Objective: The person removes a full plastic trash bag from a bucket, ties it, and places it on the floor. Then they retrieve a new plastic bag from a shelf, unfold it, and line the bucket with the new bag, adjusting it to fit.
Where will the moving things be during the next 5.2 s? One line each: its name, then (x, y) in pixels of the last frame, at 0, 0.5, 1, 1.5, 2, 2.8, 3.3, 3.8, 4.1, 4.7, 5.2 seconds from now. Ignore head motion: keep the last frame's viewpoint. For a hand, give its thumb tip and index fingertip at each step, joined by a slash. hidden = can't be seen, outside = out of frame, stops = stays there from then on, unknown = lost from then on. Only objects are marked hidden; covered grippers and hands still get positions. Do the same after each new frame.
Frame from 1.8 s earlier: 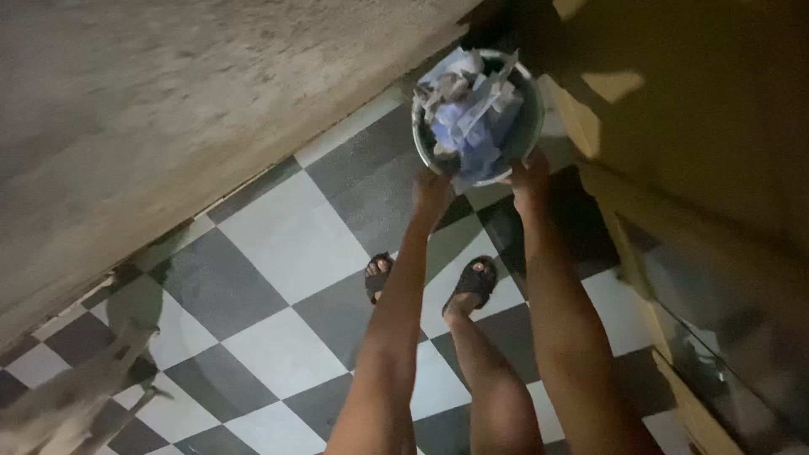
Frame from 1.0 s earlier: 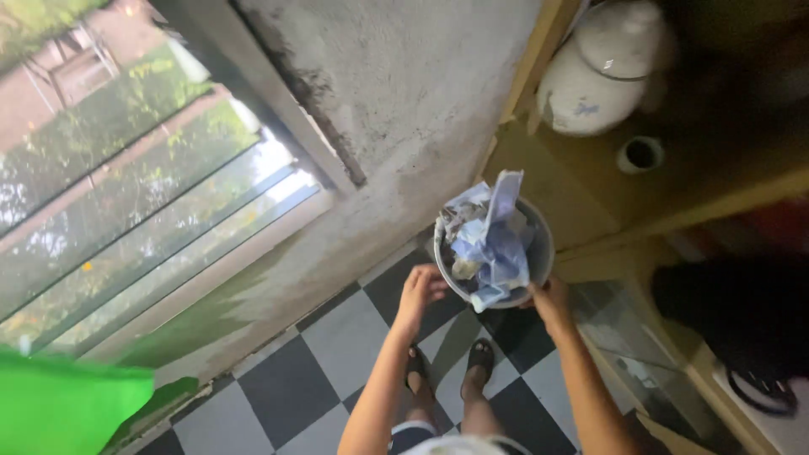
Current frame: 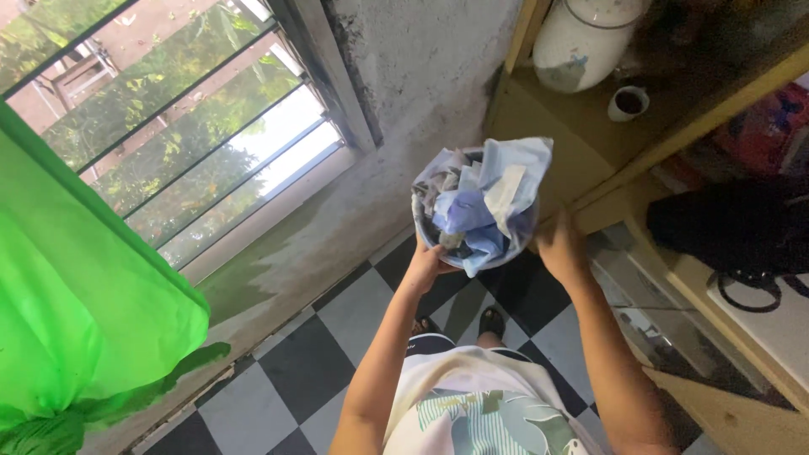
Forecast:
small striped plastic bucket: (474, 211) (489, 226) (476, 221) (444, 203) (442, 207) (480, 267) (483, 271) (481, 268) (480, 272) stops
white plastic bag of paper trash: (478, 206) (485, 226) (473, 222) (444, 200) (442, 209) (481, 277) stops
left hand: (445, 249)/(432, 218) (447, 259)/(431, 217) (437, 252)/(427, 216) (410, 235)/(408, 213) (409, 247)/(402, 218) (432, 272)/(447, 231) (428, 278)/(444, 234) (427, 274)/(439, 232) (426, 274)/(440, 230) (431, 274)/(444, 231) (429, 268)/(436, 230)
right hand: (530, 237)/(534, 222) (476, 244)/(469, 223) (472, 242)/(464, 224) (505, 231)/(502, 224) (506, 228)/(496, 218) (462, 228)/(453, 225) (462, 224)/(458, 220) (461, 205)/(453, 199) (471, 204)/(467, 205) (466, 211)/(455, 208) (482, 221)/(480, 229)

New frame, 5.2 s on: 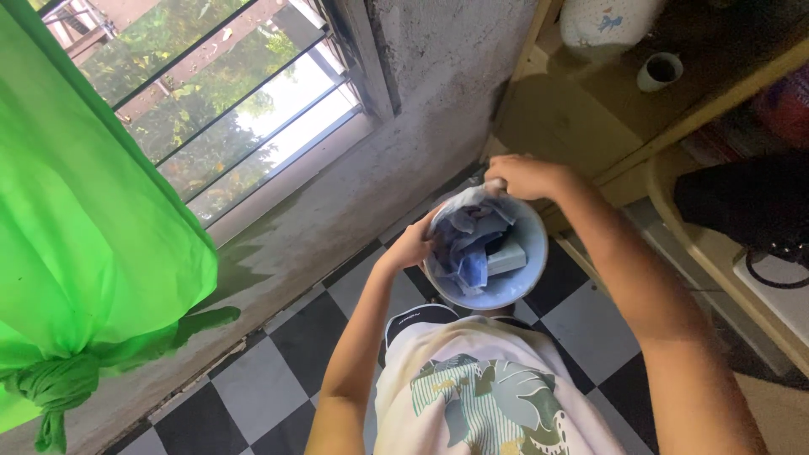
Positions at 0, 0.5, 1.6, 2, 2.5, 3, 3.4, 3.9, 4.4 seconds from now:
small striped plastic bucket: (487, 249) (489, 248) (478, 235) (459, 223) (443, 207) (454, 209) (466, 210) (482, 186) (456, 200)
white plastic bag of paper trash: (485, 246) (488, 244) (484, 221) (473, 208) (452, 202) (467, 204) (479, 207) (487, 198) (481, 201)
left hand: (438, 239)/(446, 200) (436, 242)/(442, 202) (424, 234)/(426, 194) (410, 236)/(407, 195) (408, 231)/(398, 200) (411, 228)/(399, 191) (411, 198)/(406, 204) (416, 186)/(415, 193) (527, 242)/(507, 225)
right hand: (492, 191)/(490, 199) (474, 187)/(472, 184) (519, 140)/(506, 135) (554, 125)/(548, 124) (504, 185)/(495, 182) (508, 182)/(512, 176) (517, 203)/(518, 200) (550, 182)/(539, 187) (506, 207)/(502, 205)

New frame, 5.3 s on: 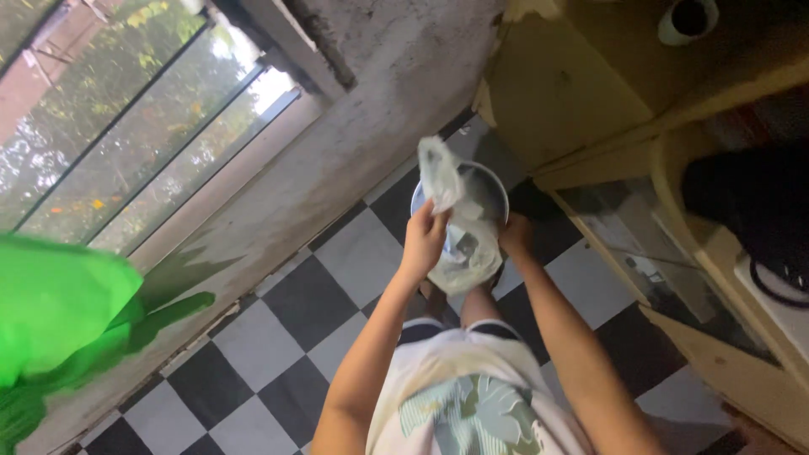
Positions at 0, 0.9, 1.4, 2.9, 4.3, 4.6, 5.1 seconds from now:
small striped plastic bucket: (465, 205) (469, 169) (471, 172) (483, 176) stops
white plastic bag of paper trash: (459, 234) (447, 180) (452, 190) (449, 219) (413, 195) (407, 189) (442, 204)
left hand: (446, 211)/(448, 202) (441, 203)/(444, 206) (450, 199)/(455, 209) (449, 215)/(447, 221) (412, 199)/(410, 205) (409, 192)/(407, 198) (443, 187)/(444, 185)
right hand: (492, 215)/(498, 221) (468, 205)/(472, 200) (481, 231)/(484, 220) (509, 205)/(508, 203) (470, 155)/(463, 143) (438, 225)/(423, 213) (478, 193)/(477, 147)

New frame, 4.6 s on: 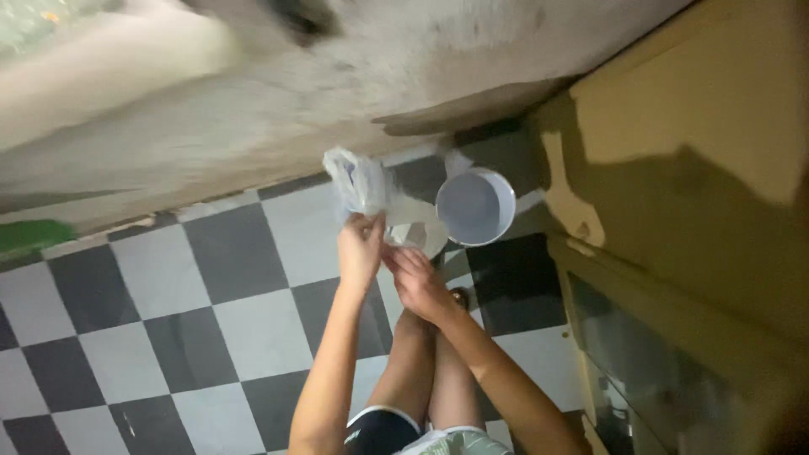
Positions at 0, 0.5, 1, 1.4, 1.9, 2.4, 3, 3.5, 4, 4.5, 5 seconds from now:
white plastic bag of paper trash: (383, 207) (391, 331) (438, 305) (398, 307) (350, 298) (352, 336) (385, 370) (392, 332) (345, 391) (337, 385) (372, 387)
left hand: (382, 215)/(379, 217) (400, 321)/(406, 309) (222, 289)/(224, 250) (216, 296)/(231, 295) (166, 371)/(165, 332) (148, 335)/(153, 310) (272, 385)/(274, 335) (290, 310)/(301, 294) (379, 435)/(397, 403) outside/(353, 356) (399, 322)/(396, 295)
right hand: (401, 271)/(388, 252) (455, 332)/(485, 277) (681, 262)/(665, 245) (625, 275)/(612, 274) (583, 194)/(576, 178) (540, 261)/(554, 247) (543, 380)/(538, 363) (545, 321)/(541, 304) (403, 357)/(397, 335) (364, 340)/(355, 301) (354, 388)/(335, 372)

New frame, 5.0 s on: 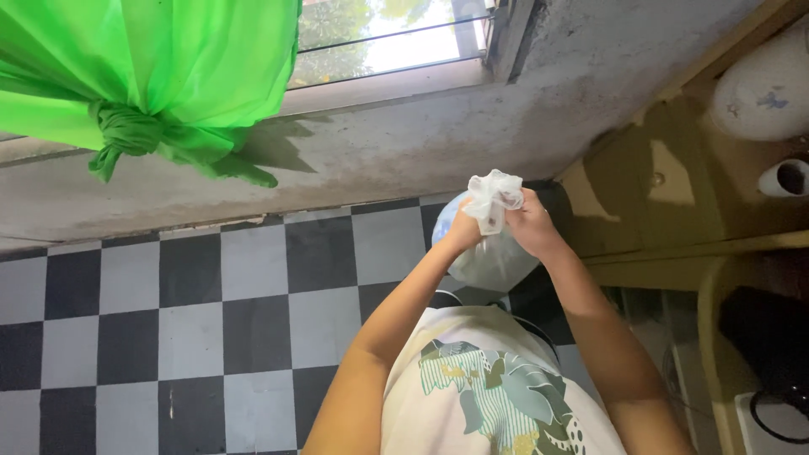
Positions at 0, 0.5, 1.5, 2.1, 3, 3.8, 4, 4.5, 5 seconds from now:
white plastic bag of paper trash: (488, 236) (488, 230) (467, 220) (469, 216) (456, 224) (459, 229) (462, 229) (472, 235) (469, 207)
left hand: (497, 218)/(499, 200) (496, 208)/(493, 204) (480, 215)/(478, 200) (472, 208)/(473, 199) (449, 220)/(454, 216) (454, 220)/(456, 213) (452, 221)/(455, 213) (468, 228)/(469, 216) (491, 204)/(493, 185)
right hand: (498, 202)/(488, 199) (505, 197)/(493, 194) (521, 186)/(506, 193) (542, 185)/(530, 187) (492, 225)/(473, 196) (514, 210)/(517, 183) (567, 178)/(569, 176) (495, 218)/(483, 201) (538, 171)/(544, 170)

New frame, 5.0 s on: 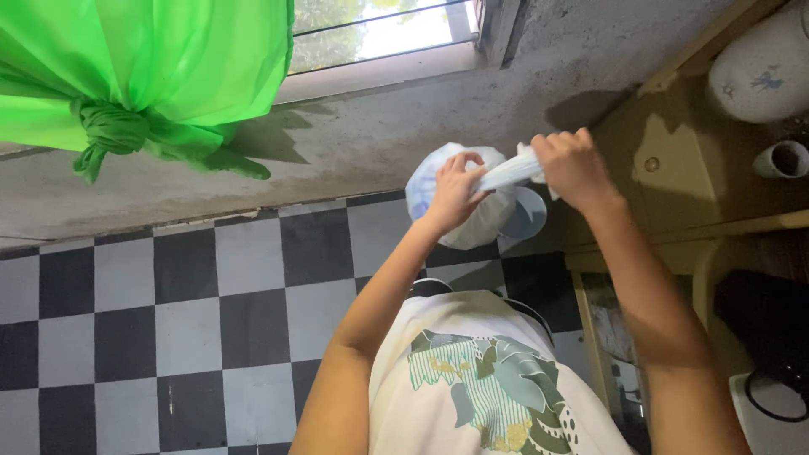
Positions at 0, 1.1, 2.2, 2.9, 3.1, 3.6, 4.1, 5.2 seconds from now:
white plastic bag of paper trash: (465, 196) (529, 198) (494, 214) (534, 172) (498, 192) (483, 175) (449, 200) (387, 230)
left hand: (488, 193)/(490, 173) (573, 119)/(567, 121) (601, 164)/(577, 152) (560, 164)/(561, 135) (535, 168)/(549, 142) (483, 161)/(492, 137) (467, 181)/(467, 167) (395, 203)/(396, 201)
right hand: (536, 158)/(541, 157) (554, 165)/(566, 128) (564, 187)/(537, 167) (637, 88)/(637, 91) (705, 109)/(706, 105) (581, 166)/(613, 86) (586, 110)/(588, 116) (415, 191)/(402, 183)

